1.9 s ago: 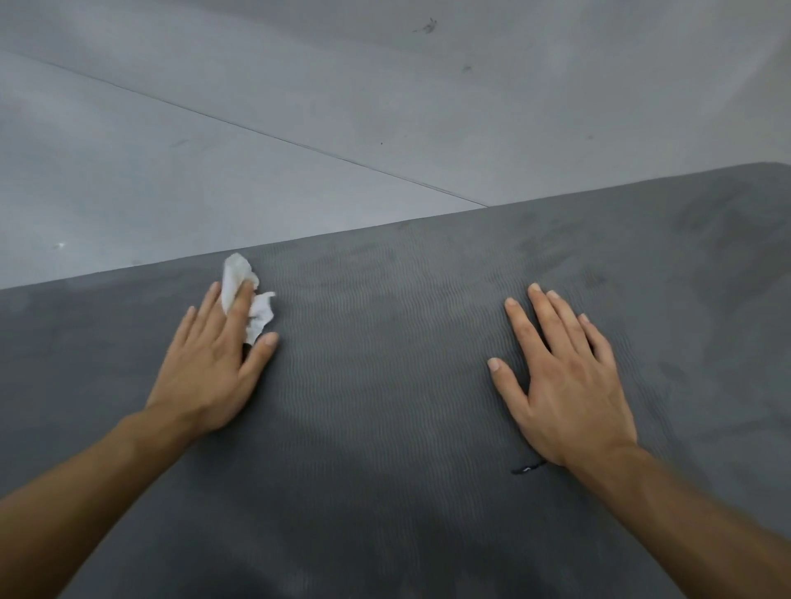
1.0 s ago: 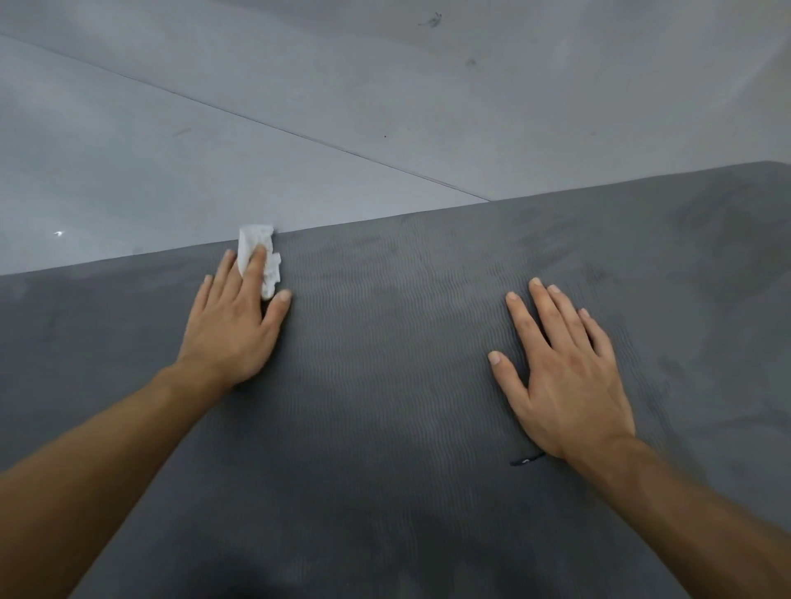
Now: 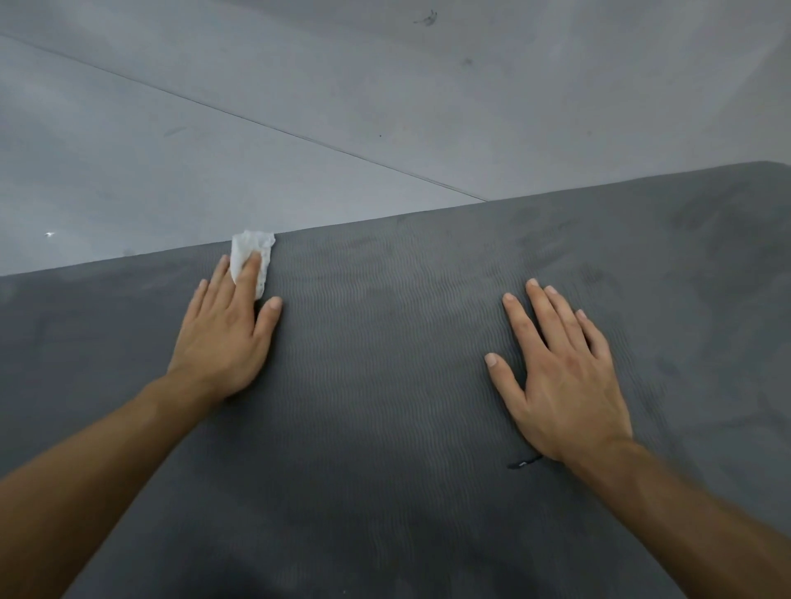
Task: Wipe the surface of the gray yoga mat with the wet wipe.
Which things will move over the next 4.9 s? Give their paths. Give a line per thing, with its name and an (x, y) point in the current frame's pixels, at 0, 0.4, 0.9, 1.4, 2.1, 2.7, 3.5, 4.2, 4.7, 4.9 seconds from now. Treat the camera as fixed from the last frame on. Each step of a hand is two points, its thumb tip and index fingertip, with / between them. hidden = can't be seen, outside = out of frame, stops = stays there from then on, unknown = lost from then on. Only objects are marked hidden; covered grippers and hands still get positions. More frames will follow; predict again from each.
white wet wipe: (252, 256) (383, 266) (363, 325) (309, 239) (360, 374) (395, 266) (239, 271) (430, 410) (349, 224) (460, 355)
left hand: (274, 299)/(253, 254) (401, 333)/(385, 271) (360, 386)/(362, 323) (330, 289)/(312, 240) (338, 443)/(356, 376) (410, 321)/(398, 263) (256, 317)/(244, 264) (391, 460)/(426, 401) (358, 278)/(358, 225) (439, 424)/(468, 358)

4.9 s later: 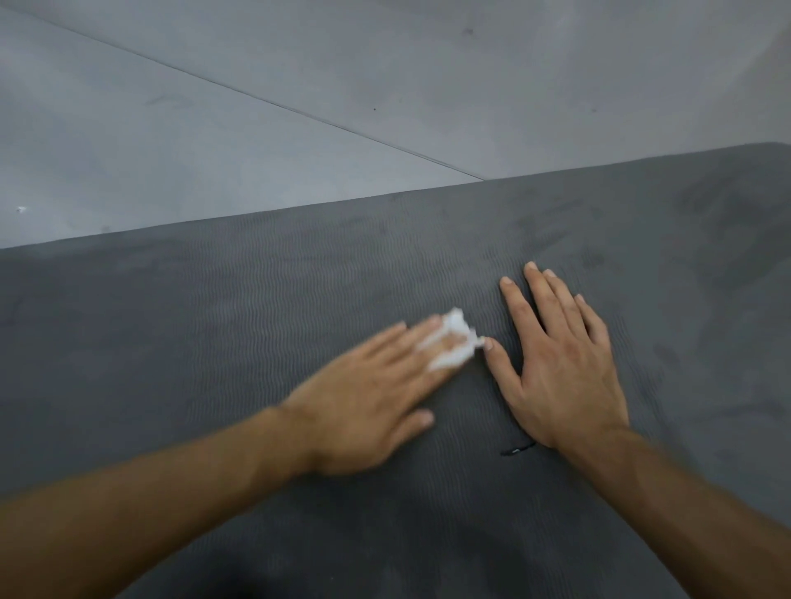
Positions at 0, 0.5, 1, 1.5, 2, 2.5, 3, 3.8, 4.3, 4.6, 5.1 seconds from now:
white wet wipe: (454, 340) (436, 308) (433, 219) (461, 520) (348, 213) (483, 557) (398, 278) (449, 461) (249, 235) (313, 324) (276, 280)
left hand: (431, 410)/(462, 342) (410, 338)/(434, 288) (422, 275)/(430, 219) (393, 560)/(446, 520) (337, 277)/(350, 224) outside/(434, 579) (363, 313)/(385, 259) (382, 511)/(432, 463) (237, 292)/(239, 239) (283, 406)/(309, 342) (251, 343)/(258, 284)
right hand: (495, 336)/(515, 279) (494, 336)/(514, 279) (493, 336)/(515, 278) (498, 334)/(516, 280) (496, 334)/(515, 279) (498, 334)/(516, 279) (496, 334)/(515, 280) (497, 335)/(516, 279) (479, 346)/(504, 290) (389, 386)/(406, 320) (382, 384)/(395, 321)

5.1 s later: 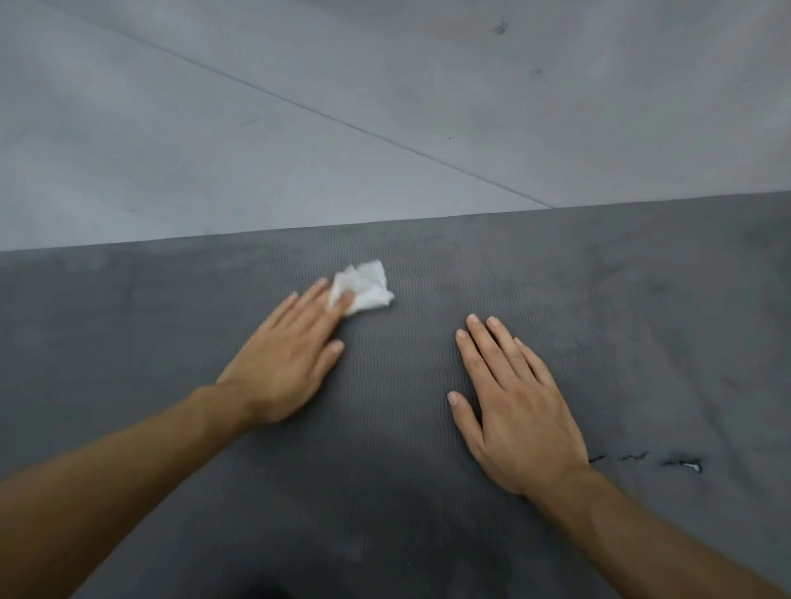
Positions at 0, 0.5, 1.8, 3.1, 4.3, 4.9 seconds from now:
white wet wipe: (362, 287) (378, 327) (396, 468) (390, 296) (283, 256) (330, 338)
left hand: (338, 341)/(344, 289) (357, 400)/(376, 344) (329, 519)/(369, 474) (346, 349)/(373, 304) (263, 310)/(273, 262) (302, 407)/(318, 352)

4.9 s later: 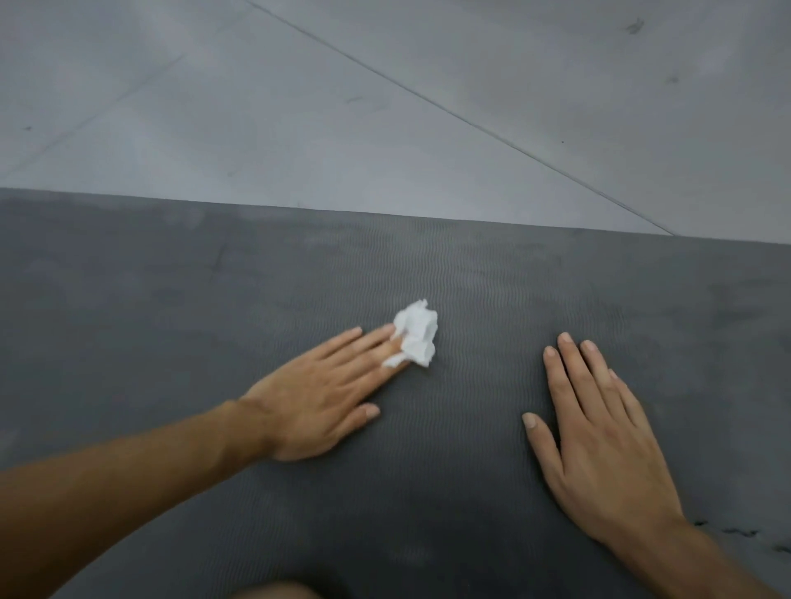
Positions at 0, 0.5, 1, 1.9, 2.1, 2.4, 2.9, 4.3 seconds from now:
white wet wipe: (415, 333) (335, 273) (268, 239) (268, 251) (271, 254) (276, 260) (269, 248) (246, 303)
left hand: (378, 398)/(400, 345) (305, 336)/(317, 285) (270, 297)/(267, 249) (273, 299)/(249, 256) (274, 304)/(251, 260) (276, 312)/(260, 269) (276, 298)/(252, 238) (266, 351)/(223, 309)
right hand: (536, 412)/(557, 353) (446, 343)/(457, 283) (287, 297)/(277, 235) (295, 289)/(295, 257) (298, 291)/(293, 253) (299, 294)/(293, 258) (298, 291)/(298, 261) (286, 349)/(275, 316)

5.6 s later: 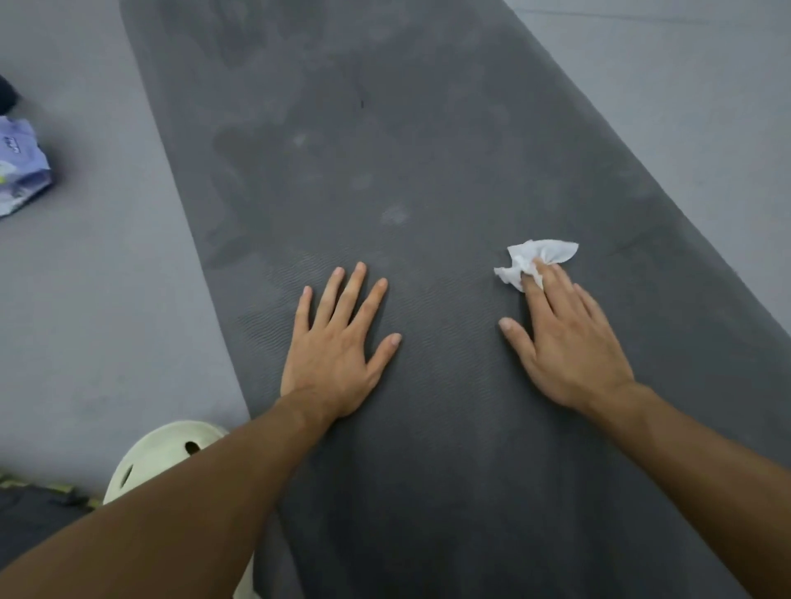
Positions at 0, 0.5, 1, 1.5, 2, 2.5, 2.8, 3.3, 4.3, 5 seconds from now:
white wet wipe: (534, 261) (429, 384) (489, 289) (424, 364) (467, 304) (528, 309) (517, 333) (525, 305) (459, 384) (512, 307)
right hand: (505, 319)/(529, 273) (423, 475)/(430, 407) (467, 361)/(487, 301) (420, 421)/(418, 360) (448, 364)/(463, 303) (505, 366)/(519, 311) (486, 407)/(501, 338) (506, 359)/(522, 305) (445, 456)/(453, 381) (489, 358)/(512, 302)

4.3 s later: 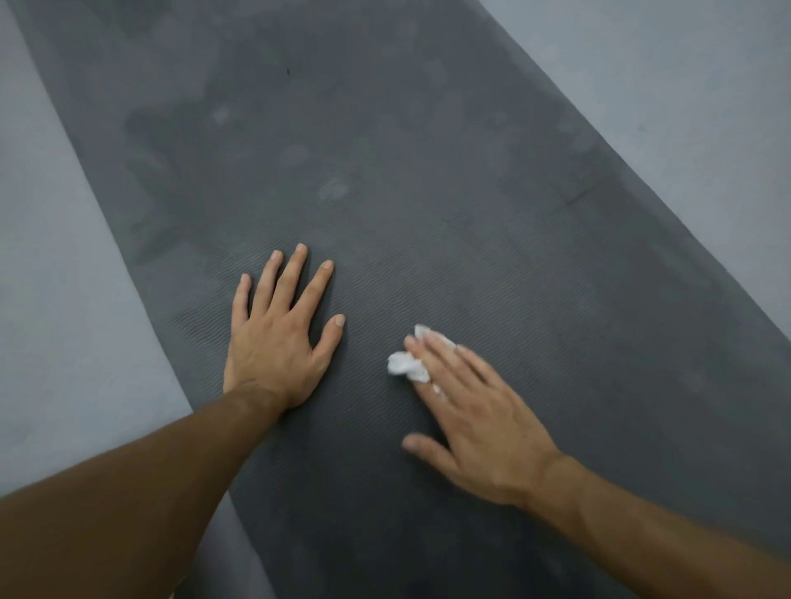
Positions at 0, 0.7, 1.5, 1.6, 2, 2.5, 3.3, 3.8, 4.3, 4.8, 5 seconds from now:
white wet wipe: (414, 358) (461, 274) (474, 233) (454, 248) (453, 287) (507, 268) (699, 281) (713, 305) (665, 311) (697, 393) (600, 363)
left hand: (334, 313)/(319, 259) (335, 312)/(319, 260) (334, 313)/(323, 262) (335, 312)/(325, 263) (335, 313)/(324, 261) (382, 309)/(376, 260) (561, 286)/(574, 244) (566, 294)/(577, 246) (573, 306)/(596, 269) (580, 308)/(599, 273) (559, 328)/(586, 289)
right hand: (404, 433)/(409, 356) (441, 329)/(462, 270) (447, 279)/(477, 231) (425, 297)/(455, 243) (438, 341)/(457, 281) (475, 315)/(509, 262) (645, 304)/(698, 281) (661, 325)/(712, 306) (611, 335)/(671, 312) (637, 398)/(704, 386) (534, 372)/(594, 343)

